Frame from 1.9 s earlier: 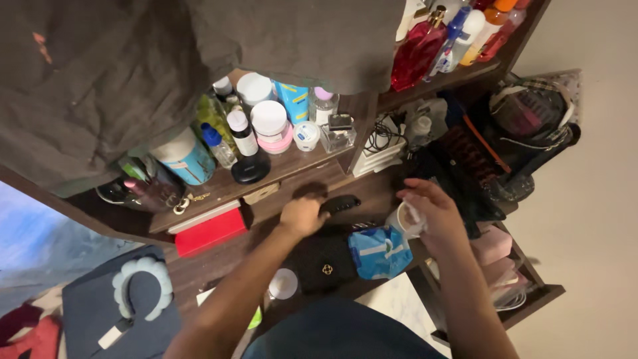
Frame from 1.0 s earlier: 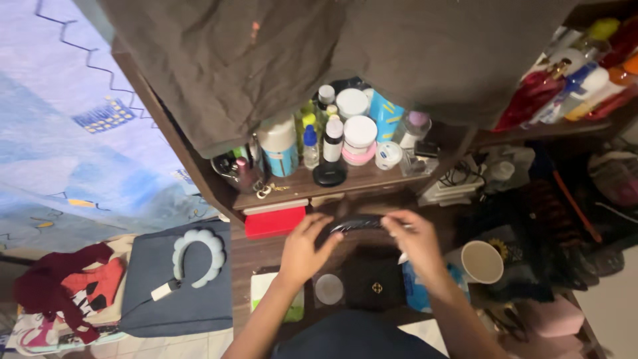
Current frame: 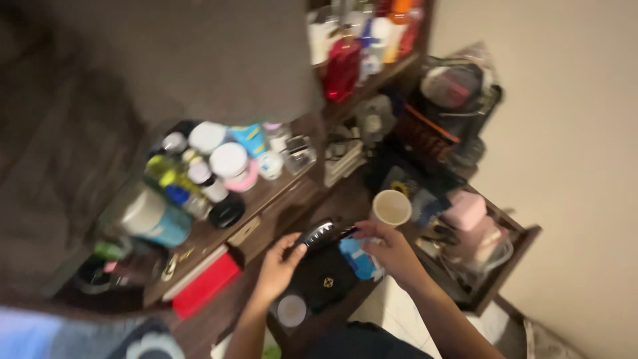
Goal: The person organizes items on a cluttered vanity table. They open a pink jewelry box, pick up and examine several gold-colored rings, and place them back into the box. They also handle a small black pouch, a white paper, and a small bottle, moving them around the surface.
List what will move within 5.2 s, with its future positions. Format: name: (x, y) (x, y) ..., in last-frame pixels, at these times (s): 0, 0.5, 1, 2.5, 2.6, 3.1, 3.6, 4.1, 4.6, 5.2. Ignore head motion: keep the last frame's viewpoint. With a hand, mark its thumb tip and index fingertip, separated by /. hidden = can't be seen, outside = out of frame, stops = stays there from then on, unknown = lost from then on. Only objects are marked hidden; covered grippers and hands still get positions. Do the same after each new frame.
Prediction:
black curved hair clip: (317, 235) (407, 213) (307, 224) (318, 234) (318, 234) (318, 234) (311, 236) (315, 240) stops
denim sunflower pouch: (409, 191) (409, 191) (409, 191) (406, 187) (408, 187) (423, 182) (392, 179) (286, 241) (271, 250) (282, 242)
black wallet with gold emblem: (324, 277) (324, 277) (324, 277) (334, 274) (337, 274) (337, 284) stops
crumpled white tissue: (377, 238) (410, 233) (442, 229) hidden hidden hidden hidden hidden hidden hidden
left hand: (303, 247)/(303, 236) (376, 221)/(375, 206) (293, 232)/(286, 226) (357, 297)/(323, 249) (349, 281)/(318, 244) (318, 248)/(306, 236) (325, 241)/(316, 230) (229, 296)/(230, 285) (251, 290)/(253, 281) (304, 253)/(297, 243)
right hand: (363, 245)/(357, 226) (434, 227)/(428, 216) (427, 240)/(416, 225) (421, 194)/(435, 179) (418, 193)/(430, 179) (442, 172)/(443, 164) (421, 157)/(423, 142) (301, 217)/(294, 208) (286, 216)/(290, 205) (404, 174)/(418, 143)

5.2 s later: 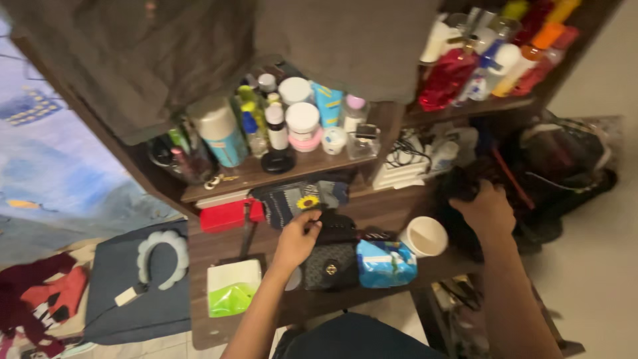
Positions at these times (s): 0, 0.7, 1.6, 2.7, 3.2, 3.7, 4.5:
black leather pouch: (464, 204) (460, 192) (234, 248) (247, 246) stops
black wallet with gold emblem: (330, 265) (330, 265) (330, 265) (326, 267) (314, 251) (238, 208) (225, 211)
crumpled white tissue: hidden hidden hidden hidden hidden (296, 248) (391, 236)
left hand: (318, 224)/(317, 213) (347, 234)/(338, 215) (251, 286)/(234, 274) (243, 267)/(230, 252) (273, 289)/(254, 257) (227, 233)/(199, 205) (210, 233)/(200, 206)
right hand: (450, 202)/(480, 179) (482, 194)/(491, 185) (256, 231)/(258, 220) (331, 272)/(320, 256) (316, 274)/(311, 226) (269, 204)/(270, 198) (379, 195)/(376, 181)

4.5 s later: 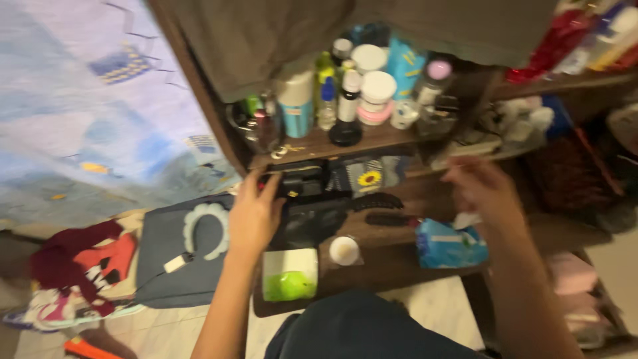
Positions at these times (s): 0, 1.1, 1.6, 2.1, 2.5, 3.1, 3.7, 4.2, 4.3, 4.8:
black wallet with gold emblem: (297, 182) (320, 180) (320, 180) (320, 180) hidden hidden hidden hidden hidden hidden
blue wet wipes pack: (451, 244) (426, 250) (405, 231) (399, 232) stops
stack of plastic-wrapped phone cases: hidden hidden (583, 310) (583, 310) (577, 311) (571, 313) (563, 295) (576, 295) (575, 295) (571, 293)
pink jewelry box: (571, 273) (571, 273) (571, 273) (571, 273) (571, 273) (593, 275) (566, 262) (593, 260) stops
left hand: (284, 200)/(279, 173) (413, 281)/(410, 241) (404, 263)/(387, 210) (541, 302)/(543, 285) (561, 341)/(578, 322) outside/(580, 332) (540, 339)/(554, 319) (544, 320)/(568, 304) (546, 318)/(561, 301) (524, 315)/(551, 302)
right hand: (457, 176)/(453, 163) (431, 196)/(452, 157) (494, 209)/(495, 198) (611, 326)/(622, 322) (580, 349)/(609, 353) (557, 270)/(588, 272) (556, 255)/(552, 250) (593, 317)/(594, 326) (587, 320)/(588, 323) (559, 296)/(582, 304)

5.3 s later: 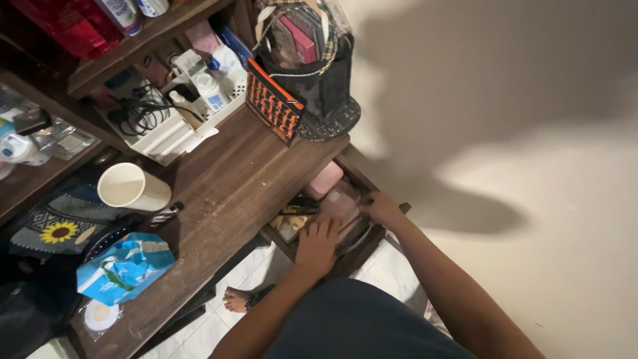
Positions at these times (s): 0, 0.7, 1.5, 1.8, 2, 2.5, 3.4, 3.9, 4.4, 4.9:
dark wooden drawer: (331, 217) (331, 217) (331, 217) (331, 217) (331, 217) (331, 217) (331, 217) (331, 217) (331, 217) (337, 232)
stack of plastic-wrapped phone cases: (338, 209) (346, 205) (313, 195) (292, 191) (286, 190) (312, 185) (323, 223) (317, 230) (312, 235) (295, 223)
coiled white cable: (354, 237) (354, 237) (337, 237) (345, 226) (341, 221) (329, 239) hidden hidden hidden hidden
crumpled white tissue: hidden hidden hidden hidden hidden (371, 210) hidden hidden hidden (387, 291)
left hand: (334, 254)/(337, 219) (334, 238)/(331, 195) (306, 216)/(282, 171) (294, 211)/(265, 168) (291, 209)/(261, 165) (313, 217)/(295, 166) (325, 260)/(333, 238) (313, 242)/(304, 224) (326, 278)/(335, 252) (330, 274)/(335, 250)
right hand: (361, 208)/(361, 204) (371, 192)/(368, 193) (355, 214)/(358, 213) (366, 208)/(363, 201) (362, 201)/(361, 194) (362, 175)/(354, 177) (355, 223)/(354, 203) (345, 211)/(343, 199) (388, 222)/(410, 210) (371, 250)/(374, 267)

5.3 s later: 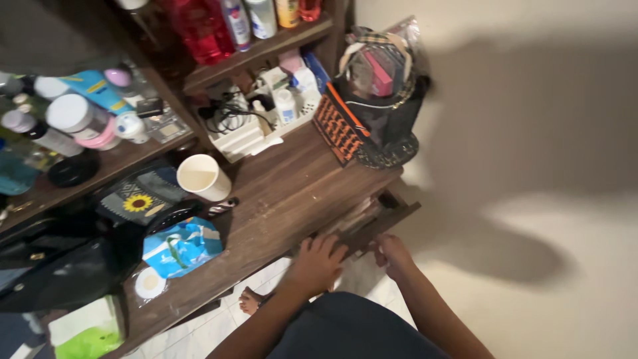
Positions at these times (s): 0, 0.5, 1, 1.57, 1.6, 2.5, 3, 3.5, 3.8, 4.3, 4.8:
dark wooden drawer: (364, 224) (350, 206) hidden hidden hidden hidden hidden hidden hidden hidden hidden
crumpled white tissue: (390, 271) (362, 225) (330, 202) (254, 200) (251, 200) (248, 213) (232, 219) (214, 225) (214, 225) (216, 233) (209, 236)
orange and black patterned pouch: (340, 125) (340, 125) (340, 125) (314, 131) (308, 140) (259, 192) stops
small white plastic spoon: (267, 145) (267, 145) (267, 145) (267, 145) (267, 145) (256, 139) (255, 142) (252, 142) (250, 141) (284, 141) (296, 145)
left hand: (340, 272)/(344, 247) (313, 225)/(323, 197) (330, 206)/(330, 192) (252, 206)/(254, 195) (248, 206)/(251, 195) (240, 225)/(246, 212) (251, 227)/(246, 208) (256, 227)/(253, 212) stops
right hand: (378, 236)/(372, 240) (357, 205)/(351, 205) (342, 189)/(335, 184) (348, 152)/(350, 149) (345, 155)/(346, 153) (271, 155)/(262, 146) (275, 156)/(260, 146) (275, 154)/(253, 149) (269, 154)/(258, 151) (291, 152)/(301, 142) (309, 160)/(314, 159)

